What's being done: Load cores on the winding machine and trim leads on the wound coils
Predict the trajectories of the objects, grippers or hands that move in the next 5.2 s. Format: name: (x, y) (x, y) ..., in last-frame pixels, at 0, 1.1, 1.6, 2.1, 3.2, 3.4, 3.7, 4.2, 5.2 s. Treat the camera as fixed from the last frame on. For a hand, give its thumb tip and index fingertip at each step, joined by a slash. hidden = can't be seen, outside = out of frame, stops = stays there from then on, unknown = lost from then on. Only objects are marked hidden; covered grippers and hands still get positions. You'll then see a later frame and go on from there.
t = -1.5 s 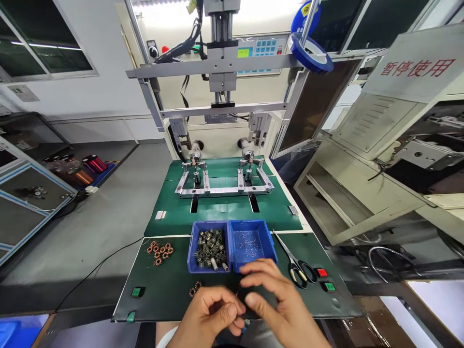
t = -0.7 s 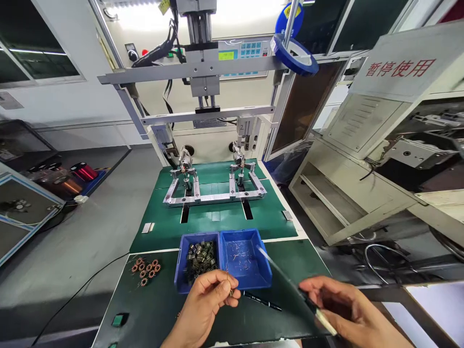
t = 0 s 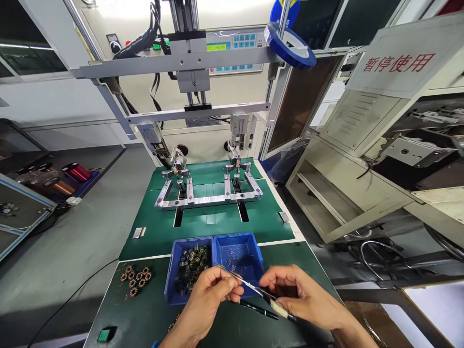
scissors with black and cream handles: (265, 296) hidden hidden (279, 278) stops
small copper-wound coil: hidden (129, 293) (124, 294) (104, 328) outside outside outside outside outside
left hand: (238, 275)/(236, 284) (138, 304)/(138, 299) (126, 290)/(122, 292) (99, 321)/(102, 307) outside/(78, 337) outside/(115, 332) outside/(132, 332) outside/(145, 331) outside/(153, 347)

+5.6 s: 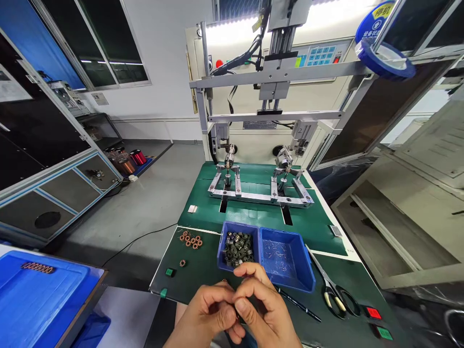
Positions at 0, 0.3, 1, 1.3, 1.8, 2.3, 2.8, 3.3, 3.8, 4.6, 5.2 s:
scissors with black and cream handles: (329, 285) (329, 285) (329, 285) (329, 285) (329, 285) (329, 285) (329, 285) (329, 285) (329, 285) (335, 288) (368, 305)
small copper-wound coil: (236, 314) (239, 316) (247, 319) (249, 315) (253, 307) (252, 307) (250, 304) (255, 310) (261, 318) hidden hidden
left hand: (236, 310)/(245, 310) (246, 318)/(245, 326) (247, 309)/(258, 309) (256, 316)/(261, 330) (253, 305)/(257, 294) (252, 309)/(250, 300) (251, 301)/(249, 298) (257, 311)/(251, 300) (265, 317)/(271, 321) (272, 290)/(274, 303) (286, 259)/(284, 269)
right hand: (239, 297)/(233, 306) (243, 304)/(240, 314) (250, 305)/(244, 315) (256, 306)/(252, 317) (264, 302)/(260, 289) (257, 315)/(253, 305) (263, 309)/(256, 310) (262, 307)/(257, 302) (266, 305)/(260, 315) (341, 292)/(337, 291) (369, 309)/(349, 287)

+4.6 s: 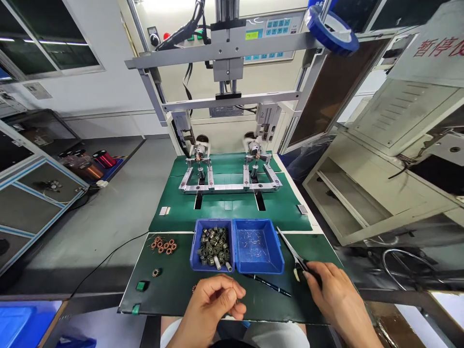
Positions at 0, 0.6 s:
scissors with black and cream handles: (301, 264) (326, 275)
left hand: (238, 288)/(243, 298) (251, 252)/(252, 261)
right hand: (305, 267)/(304, 265) (327, 279)/(312, 261)

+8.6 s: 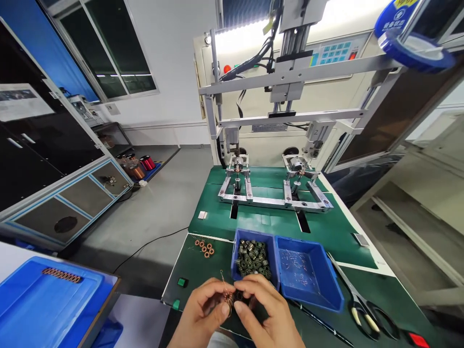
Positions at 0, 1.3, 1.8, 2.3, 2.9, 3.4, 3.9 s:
scissors with black and cream handles: (357, 301) (357, 301) (357, 301) (359, 298) (368, 302) (373, 309) (380, 319)
right hand: (241, 301)/(233, 289) (269, 334)/(265, 337) (268, 335)/(266, 336) (374, 311)/(367, 306) (380, 316)/(371, 309) unknown

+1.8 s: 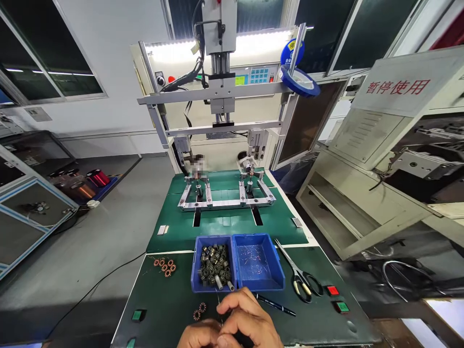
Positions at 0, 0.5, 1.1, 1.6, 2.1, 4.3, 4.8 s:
scissors with black and cream handles: (298, 275) (297, 272) (303, 273) (302, 278) (301, 286) hidden (289, 282)
small copper-wound coil: hidden hidden hidden hidden hidden (167, 272) (194, 305)
right hand: (219, 338)/(219, 340) (304, 279)/(302, 276) (310, 282)/(306, 277) unknown

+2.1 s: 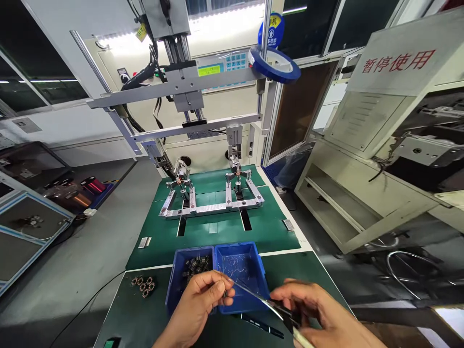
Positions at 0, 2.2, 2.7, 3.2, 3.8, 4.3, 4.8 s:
scissors with black and cream handles: (281, 313) hidden (262, 314) (262, 314) (262, 314) (262, 314) (276, 291)
small copper-wound coil: hidden (143, 293) outside outside outside outside outside
left hand: (227, 281)/(228, 290) (142, 297)/(142, 295) outside/(156, 331) outside outside outside outside

